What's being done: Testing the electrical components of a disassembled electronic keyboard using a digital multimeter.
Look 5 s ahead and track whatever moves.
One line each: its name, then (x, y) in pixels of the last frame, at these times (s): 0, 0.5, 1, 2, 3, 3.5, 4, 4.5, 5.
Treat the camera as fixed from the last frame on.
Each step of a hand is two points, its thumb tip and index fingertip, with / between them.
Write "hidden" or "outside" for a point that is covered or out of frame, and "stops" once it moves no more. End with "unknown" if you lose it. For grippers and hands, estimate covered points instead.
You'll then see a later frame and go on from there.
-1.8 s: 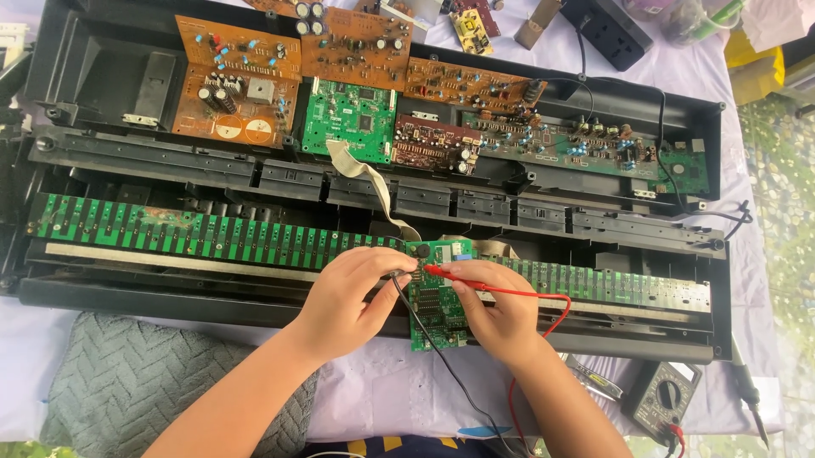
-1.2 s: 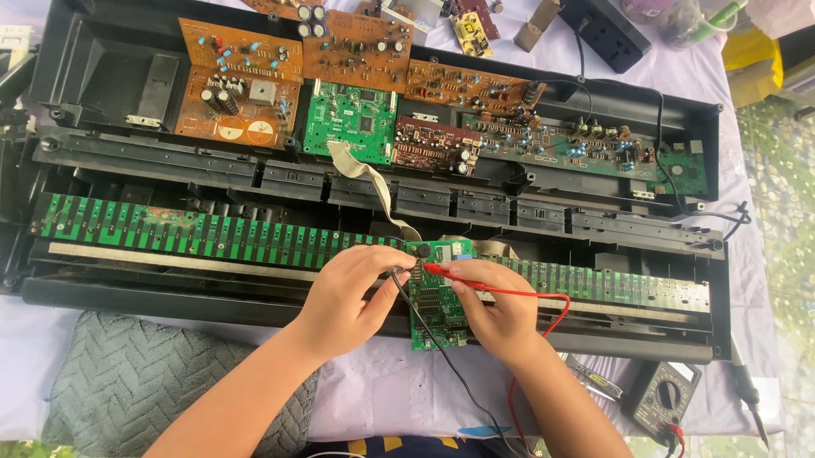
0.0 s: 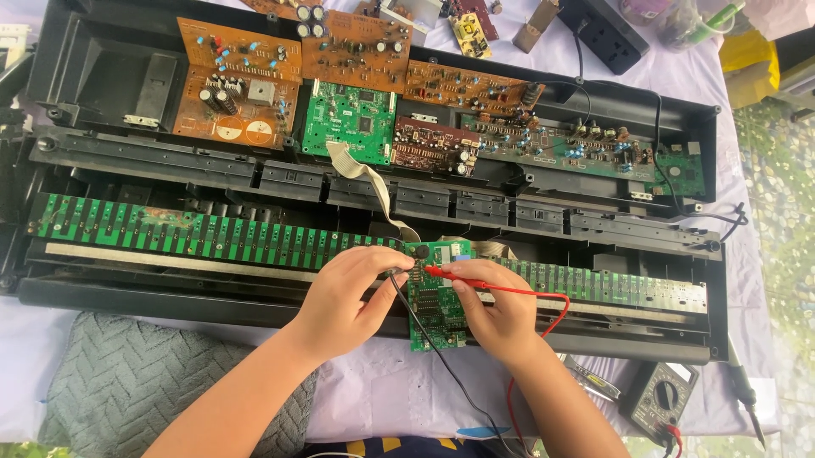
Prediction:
red multimeter probe: (447, 275) (446, 272) (445, 270) (449, 270) (457, 261) (461, 260) (465, 264) (469, 279) (479, 274)
black multimeter probe: (392, 272) (392, 273) (390, 270) (385, 265) (376, 262) (409, 261) (414, 273) (420, 278) (430, 252)
small green circuit board with round black buzzer: (441, 295) (441, 295) (441, 295) (441, 295) (441, 299) (445, 300) (456, 294) (459, 312) (460, 307)
left hand: (402, 270)/(412, 265) (403, 271)/(412, 266) (403, 267)/(412, 263) (398, 264)/(410, 259) (396, 259)/(408, 254) (414, 261)/(428, 251) (410, 277)/(431, 260) (414, 286)/(434, 270) (431, 259)/(445, 245)
right hand: (454, 275)/(452, 269) (453, 274)/(450, 268) (452, 274)/(449, 267) (456, 270)/(453, 266) (465, 261)/(462, 255) (475, 261)/(470, 254) (453, 272)/(455, 255) (460, 287)/(457, 272) (469, 280)/(471, 266)

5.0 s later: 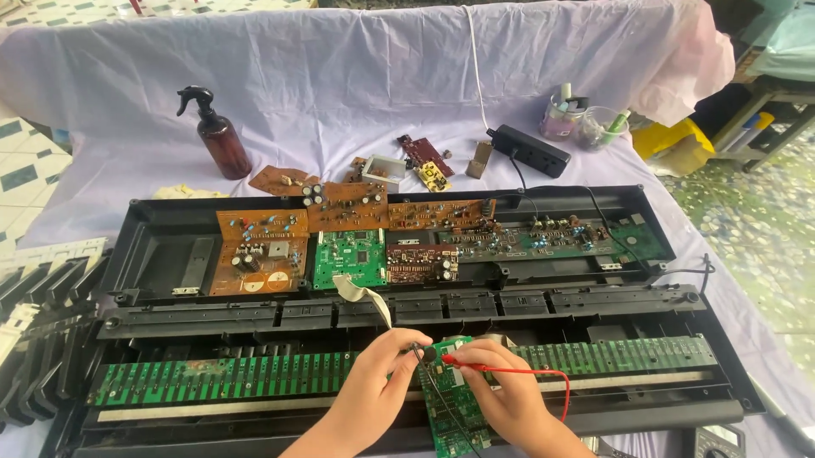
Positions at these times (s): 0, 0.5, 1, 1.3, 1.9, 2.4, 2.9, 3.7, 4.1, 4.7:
red multimeter probe: (466, 364) (456, 360) (454, 353) (458, 355) (463, 351) (465, 345) (463, 332) (470, 337) (458, 346) (469, 350)
black multimeter probe: (416, 351) (419, 359) (412, 363) (413, 366) (411, 369) (411, 370) (409, 371) (409, 369) (417, 369) (411, 363)
small green circuit board with round black buzzer: (455, 398) (459, 370) (453, 367) (454, 371) (454, 373) (456, 376) (455, 382) (454, 381) (457, 377) (457, 372)
left hand: (419, 357)/(429, 343) (426, 366)/(429, 350) (422, 371)/(422, 353) (426, 371)/(426, 357) (423, 372)/(426, 360) (423, 373)/(428, 363) (422, 370)/(425, 362) (422, 370)/(426, 363) (423, 374)/(433, 360) (425, 366)/(428, 350)
right hand: (460, 372)/(457, 358) (459, 376)/(457, 358) (457, 374)/(461, 361) (455, 376)/(457, 358) (463, 369)/(465, 354) (472, 360)/(463, 339) (485, 334)/(476, 323) (484, 342)/(473, 330) (464, 362)/(462, 346) (468, 362)/(460, 342)

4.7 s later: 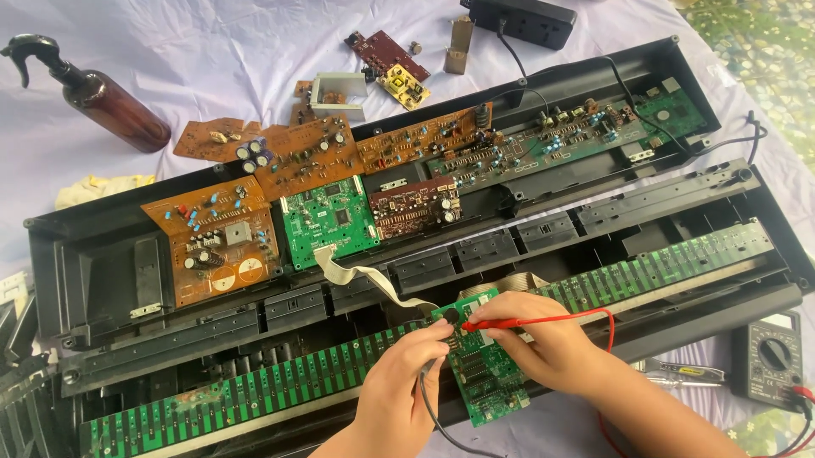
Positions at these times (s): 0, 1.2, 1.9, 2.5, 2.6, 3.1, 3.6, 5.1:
red multimeter probe: (490, 324) (500, 316) (499, 331) (496, 328) (499, 326) (496, 327) (506, 312) (500, 313)
black multimeter probe: (427, 365) (430, 363) (425, 363) (440, 356) stops
right hand: (492, 337)/(479, 319) (502, 328)/(486, 313) (503, 337)/(490, 331) (497, 332)/(487, 332) (500, 327)/(492, 329) (496, 333)/(488, 328) (507, 311)/(504, 313) (501, 315)/(510, 311)

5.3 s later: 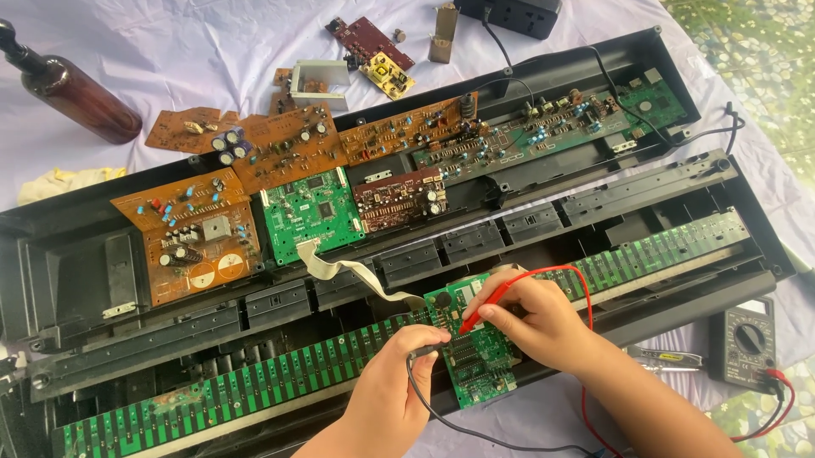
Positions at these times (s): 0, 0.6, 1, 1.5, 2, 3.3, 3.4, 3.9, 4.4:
red multimeter probe: (483, 309) (486, 303) (484, 311) (493, 306) (481, 316) (483, 328) (486, 326) (493, 319) (486, 327)
right hand: (482, 314)/(485, 317) (487, 301)/(485, 294) (484, 314)/(487, 326) (492, 305)/(489, 300) (482, 321)/(477, 313) (481, 337)/(478, 333) (481, 333)/(477, 333) (489, 321)/(480, 321) (481, 336)/(476, 334)

